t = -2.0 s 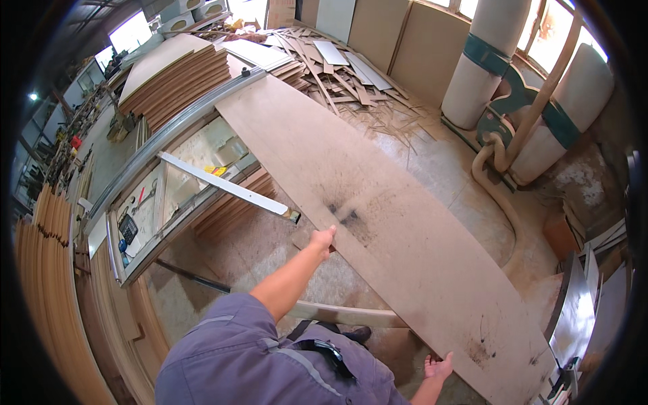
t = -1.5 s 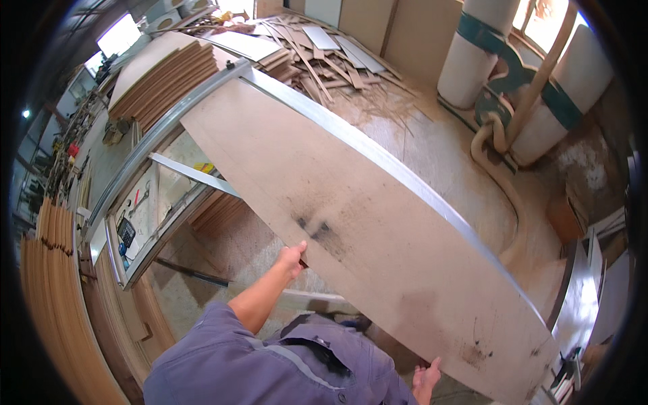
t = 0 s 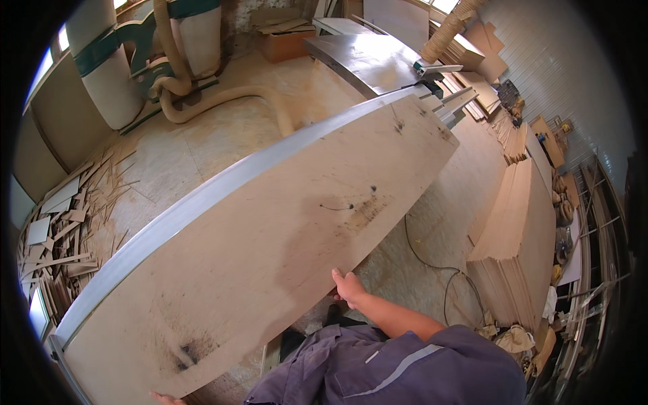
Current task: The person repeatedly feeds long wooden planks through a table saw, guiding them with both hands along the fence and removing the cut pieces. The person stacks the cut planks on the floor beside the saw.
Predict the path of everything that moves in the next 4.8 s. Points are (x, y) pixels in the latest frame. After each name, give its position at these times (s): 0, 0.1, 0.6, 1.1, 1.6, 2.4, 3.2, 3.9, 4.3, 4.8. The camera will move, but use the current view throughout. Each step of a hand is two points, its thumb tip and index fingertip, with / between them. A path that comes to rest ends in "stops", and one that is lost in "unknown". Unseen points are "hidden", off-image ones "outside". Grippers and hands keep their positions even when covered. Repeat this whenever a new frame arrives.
wide stained wooden board: (268, 248) (273, 247) (298, 220) (321, 189) (370, 161) (426, 129) (457, 111) (468, 104) (471, 100) (469, 98)
metal sliding saw carriage: (192, 205) (197, 201) (222, 184) (226, 163) (277, 144) (451, 236) (505, 147) (508, 116) (509, 108) (506, 108)
right hand: (333, 269)/(331, 279) (335, 269)/(332, 279) (348, 245)/(349, 256) (382, 211)/(379, 220) (420, 181)/(418, 188) (460, 146)/(460, 151) (472, 124)/(471, 129) (479, 118)/(477, 124) (482, 119)/(478, 118) (478, 114)/(478, 121)

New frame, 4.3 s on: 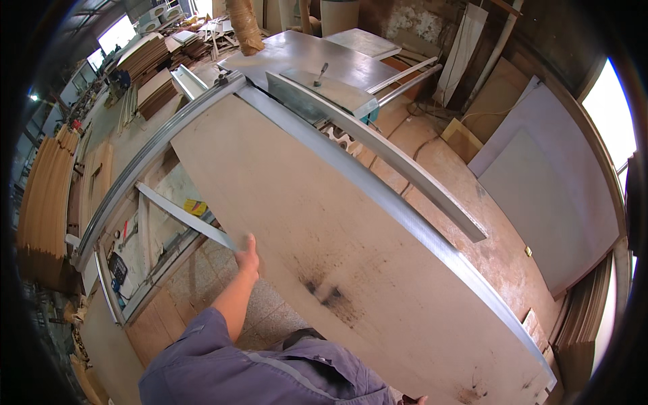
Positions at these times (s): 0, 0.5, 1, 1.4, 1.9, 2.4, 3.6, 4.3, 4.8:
wide stained wooden board: (390, 299) (427, 323) (463, 323) (477, 318) (481, 316) (476, 313) (475, 307) (467, 307) (469, 314)
metal sliding saw carriage: (167, 218) (226, 306) (226, 306) (226, 306) (226, 306) (226, 306) (244, 313) (264, 335) (310, 388)
left hand: (250, 235)/(245, 242) (296, 287)/(259, 289) (324, 266)/(295, 258) (335, 255)/(309, 247) (338, 256)/(315, 248) (334, 260)/(312, 263) (320, 249)/(304, 257) (321, 243)/(297, 252) (396, 308)/(358, 310)
right hand: (404, 399)/(411, 392) outside (457, 403)/outside (463, 399)/(463, 402) (463, 392)/(468, 395) (465, 392)/(471, 393) (449, 381)/(455, 368) (458, 388)/(462, 377) (452, 388)/(460, 374)

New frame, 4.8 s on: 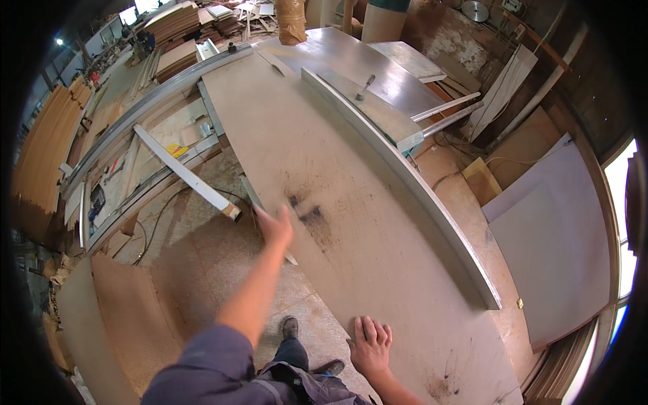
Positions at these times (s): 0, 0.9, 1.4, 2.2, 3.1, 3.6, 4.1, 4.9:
wide stained wooden board: (370, 238) (372, 260) (372, 254) (400, 309) (446, 348) (457, 365) (453, 368) (477, 403)
metal sliding saw carriage: (157, 152) (150, 242) (174, 259) outside hidden hidden hidden hidden
left hand: (285, 206)/(255, 206) (318, 272)/(298, 273) (316, 265)/(292, 266) (418, 403)/(395, 398) outside outside outside unknown
right hand: (349, 343)/(358, 322) outside outside outside outside stops

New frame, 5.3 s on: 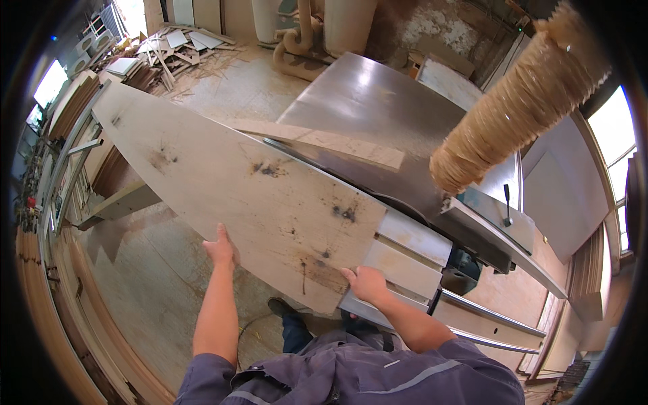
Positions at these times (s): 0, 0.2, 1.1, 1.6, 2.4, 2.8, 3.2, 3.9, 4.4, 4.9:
wide stained wooden board: (167, 147) (170, 144) (173, 153) (150, 137) stops
narrow wooden strip: (289, 134) (289, 134) (276, 135) (267, 131) (225, 73) (220, 90) (189, 73) (37, 197) hidden (56, 340)
metal sliding saw carriage: (73, 162) (65, 165) (65, 148) (70, 170) stops
left hand: (221, 225)/(208, 241) (224, 222)/(213, 236) (234, 249)/(233, 257) (253, 193)/(244, 197) (241, 106)/(260, 117) (245, 88)/(255, 98) (197, 67)/(206, 74) unknown
right hand: (342, 272)/(356, 281) (345, 270)/(360, 277) (403, 183)/(400, 170) (412, 177)/(412, 170) (436, 71)/(419, 54) (431, 162)/(429, 134) (324, 268)/(336, 240) (127, 329)/(118, 309) unknown

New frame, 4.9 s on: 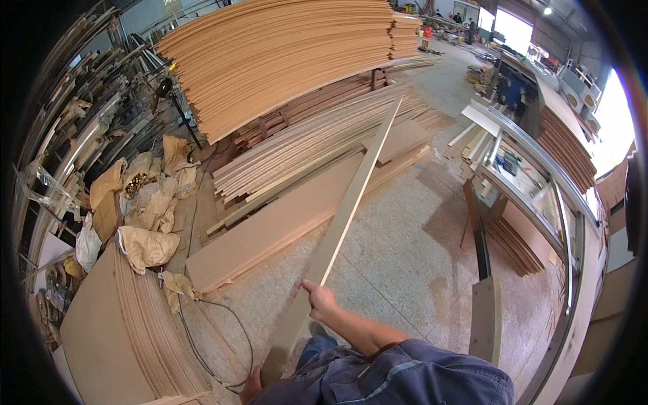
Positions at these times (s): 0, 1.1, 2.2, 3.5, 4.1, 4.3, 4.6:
wide stained wooden board: (585, 278) (585, 278) (585, 278) hidden hidden hidden (532, 381)
narrow wooden strip: (339, 228) (305, 126) hidden hidden hidden hidden hidden
left hand: (275, 383)/(250, 362) (235, 178)/(223, 172) (380, 230)/(385, 228) (546, 354)/(538, 353) (545, 352)/(541, 350) (541, 349)/(535, 347) (551, 316)/(538, 314)
right hand: (302, 282)/(298, 283) (301, 142)/(299, 145) (360, 304)/(359, 309) outside outside stops

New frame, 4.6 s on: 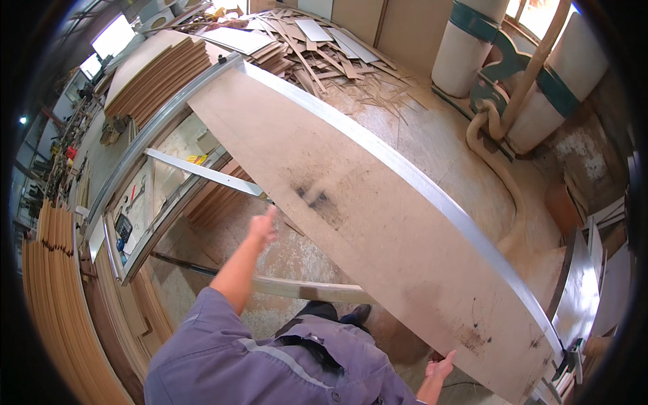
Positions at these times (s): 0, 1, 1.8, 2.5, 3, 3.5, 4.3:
wide stained wooden board: (375, 243) (467, 290) (504, 335) (543, 379) (556, 396) hidden hidden
metal sliding saw carriage: (170, 182) (442, 206) (476, 233) (517, 287) outside outside hidden
left hand: (276, 209)/(273, 220) (265, 184)/(272, 188) (297, 210)/(307, 212) (368, 289)/(369, 282) (430, 334)/(421, 327) (486, 385)/(472, 379) outside
right hand: (457, 350)/(447, 346) (437, 349)/(426, 351) (466, 373)/(457, 375) (497, 400)/(489, 403) outside outside unknown

